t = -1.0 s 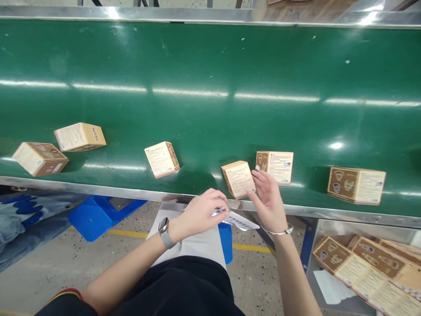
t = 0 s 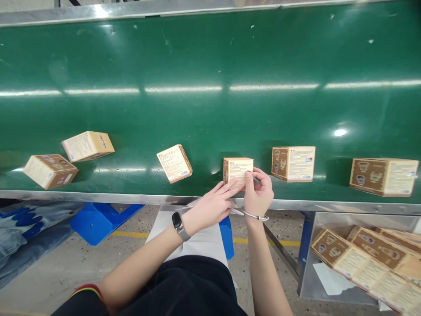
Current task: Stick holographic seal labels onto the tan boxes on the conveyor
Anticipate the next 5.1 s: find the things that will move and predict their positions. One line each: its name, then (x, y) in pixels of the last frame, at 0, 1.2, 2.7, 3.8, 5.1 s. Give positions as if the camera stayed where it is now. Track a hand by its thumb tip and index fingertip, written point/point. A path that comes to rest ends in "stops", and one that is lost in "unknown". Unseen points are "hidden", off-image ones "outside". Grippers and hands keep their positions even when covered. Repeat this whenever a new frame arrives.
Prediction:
white sheet of holographic labels: (236, 211) (224, 210) (185, 214) (144, 204) (45, 221)
tan and brown box: (238, 171) (288, 192) stops
tan and brown box: (88, 146) (88, 146) (88, 146) (150, 149) (150, 148)
left hand: (230, 209)/(227, 213) (212, 194)/(212, 207) (184, 197)/(178, 216) (146, 188)/(144, 199) (65, 192)/(53, 205)
right hand: (249, 173)/(247, 175) (230, 193)/(228, 192) (189, 201)/(185, 195) (156, 143)/(165, 145) (90, 126)/(113, 140)

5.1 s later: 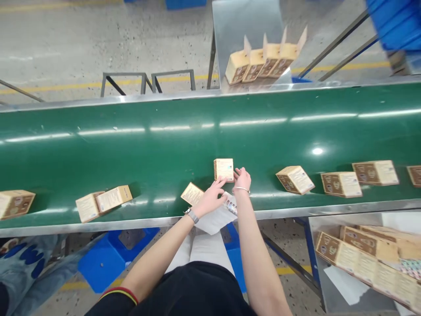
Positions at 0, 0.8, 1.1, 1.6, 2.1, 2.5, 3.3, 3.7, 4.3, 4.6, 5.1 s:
white sheet of holographic labels: (220, 214) outside outside outside (298, 220) (294, 215) (291, 216) (295, 222) (237, 218) (228, 214) (222, 212)
tan and brown box: (224, 170) (318, 166) stops
tan and brown box: (192, 194) (192, 194) (192, 194) (192, 194) (289, 187) (290, 188) (295, 188) stops
left hand: (227, 196)/(225, 204) outside/(187, 292) outside (189, 291)/(175, 285) (303, 211)/(300, 215) (297, 216)/(289, 217) (293, 217)/(287, 218) (297, 222)/(289, 224) (235, 216)/(235, 222) (224, 209)/(227, 212) (218, 208)/(220, 212)
right hand: (241, 160)/(237, 166) outside/(188, 285) unknown

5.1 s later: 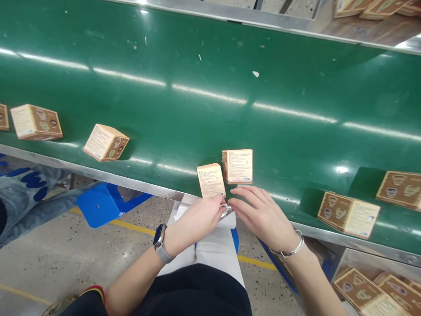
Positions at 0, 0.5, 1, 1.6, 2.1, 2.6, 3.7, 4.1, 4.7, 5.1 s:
white sheet of holographic labels: (226, 213) (223, 204) (245, 211) (243, 225) (242, 239) (212, 228) (225, 220) (231, 220) (239, 223) (215, 225)
tan and brown box: (237, 166) (237, 166) (255, 169) (263, 164) (375, 149) stops
tan and brown box: (211, 181) (211, 181) (211, 181) (211, 181) (211, 181) (211, 181) (238, 174) (247, 175) (260, 176) (413, 206)
left hand: (223, 206)/(223, 211) (219, 200)/(218, 206) (245, 206)/(240, 207) (251, 209)/(246, 208) (237, 233)/(237, 236) (211, 215)/(208, 222) (221, 216)/(215, 216) (227, 215)/(220, 218) (237, 220)/(228, 220) (224, 214)/(220, 217)
right hand: (234, 205)/(226, 203) (241, 191)/(237, 192) (267, 167)/(266, 170) (273, 164)/(279, 162) (249, 203)/(248, 183) (225, 218)/(220, 215) (255, 181)/(257, 180) (260, 173)/(261, 177) (276, 173)/(292, 170) (231, 210)/(230, 201)

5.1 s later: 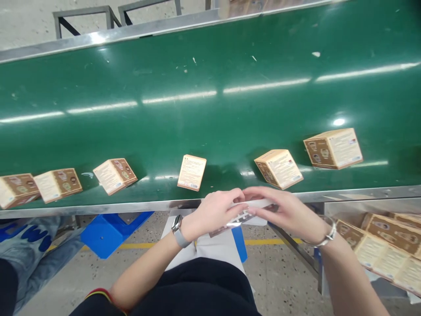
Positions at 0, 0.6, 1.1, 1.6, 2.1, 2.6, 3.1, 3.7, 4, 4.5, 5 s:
white sheet of holographic labels: (242, 216) (214, 216) (209, 211) (227, 211) (229, 210) (242, 206) (256, 217) (225, 215) (220, 210) (223, 207) (246, 210)
tan and brown box: (191, 172) (191, 172) (191, 172) (236, 170) (256, 169) (271, 165) (295, 165) stops
tan and brown box: (115, 176) (115, 176) (115, 176) (115, 176) (115, 176) (115, 176) (115, 176) (115, 176) (115, 176) (115, 176) (232, 165)
left hand: (246, 206)/(243, 209) (216, 209)/(207, 218) (216, 202)/(204, 212) (221, 211)/(214, 212) (232, 206)/(227, 206) (246, 208)/(239, 206) (259, 212)/(248, 214) (224, 210)/(211, 220) (221, 205)/(206, 214) (218, 203)/(209, 212) (235, 207)/(232, 209)
right hand: (252, 201)/(247, 194) (225, 204)/(222, 205) (226, 199)/(219, 202) (254, 173)/(250, 175) (265, 172)/(263, 175) (278, 166)/(279, 171) (268, 201)/(265, 196) (234, 208)/(230, 207) (231, 204)/(226, 206) (237, 188)/(235, 190) (251, 162)/(250, 164)

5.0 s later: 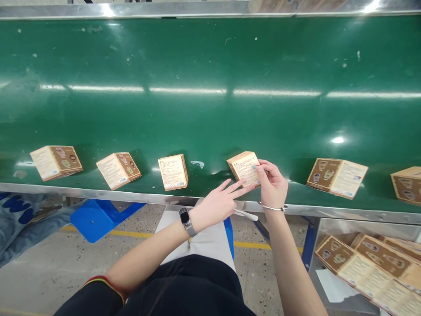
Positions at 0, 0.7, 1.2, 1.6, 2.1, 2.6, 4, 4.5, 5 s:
white sheet of holographic labels: (244, 214) (266, 215) (245, 219) (231, 210) (229, 221) (238, 223) (226, 224) (230, 226) (229, 211)
tan and brown box: (244, 169) (267, 170) (352, 184) stops
tan and brown box: (173, 172) (173, 172) (173, 172) (173, 172) (234, 174) (242, 174) (296, 190) stops
tan and brown box: (118, 170) (118, 170) (118, 170) (118, 170) (118, 170) (118, 170) (212, 178) (221, 179) (244, 184)
left hand: (234, 210)/(230, 211) (256, 213)/(251, 213) (240, 214)/(234, 212) (233, 202)/(230, 209) (222, 215)/(218, 216) (230, 213)/(226, 216) (217, 217)/(214, 222) (223, 216)/(218, 222) (226, 207)/(225, 212)
right hand: (258, 167)/(255, 169) (288, 161)/(301, 159) (249, 210)/(244, 204) (243, 207)/(237, 209) (248, 173)/(246, 176) (253, 172)/(256, 173) (231, 175)/(230, 177) (238, 176)/(240, 178) (237, 198)/(235, 192)

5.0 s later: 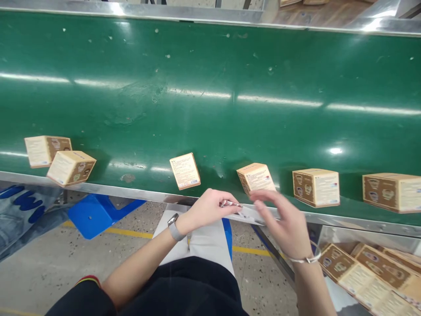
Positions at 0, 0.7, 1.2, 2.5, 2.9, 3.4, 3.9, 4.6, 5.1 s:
white sheet of holographic labels: (243, 213) (224, 205) (226, 211) (207, 211) (175, 211) (168, 216) (173, 219) (173, 218) (146, 208)
tan and brown box: (185, 171) (185, 171) (221, 174) (235, 185) stops
tan and brown box: (71, 168) (71, 168) (71, 168) (71, 168) (71, 168) (135, 175) (141, 174) (138, 178) (138, 178)
left hand: (241, 209)/(239, 213) (221, 194)/(220, 205) (219, 207)/(215, 211) (205, 203)/(195, 217) (174, 203)/(170, 217) (163, 210)/(163, 216) (169, 209)/(172, 215) (164, 206)/(161, 217) (149, 206)/(146, 214)
right hand: (255, 200)/(252, 194) (232, 202)/(227, 202) (233, 171)/(232, 174) (212, 206)/(207, 202) (180, 210)/(178, 212) (181, 168)/(189, 164) (187, 171)/(190, 173) (192, 173)/(196, 170) (151, 198)/(145, 198)

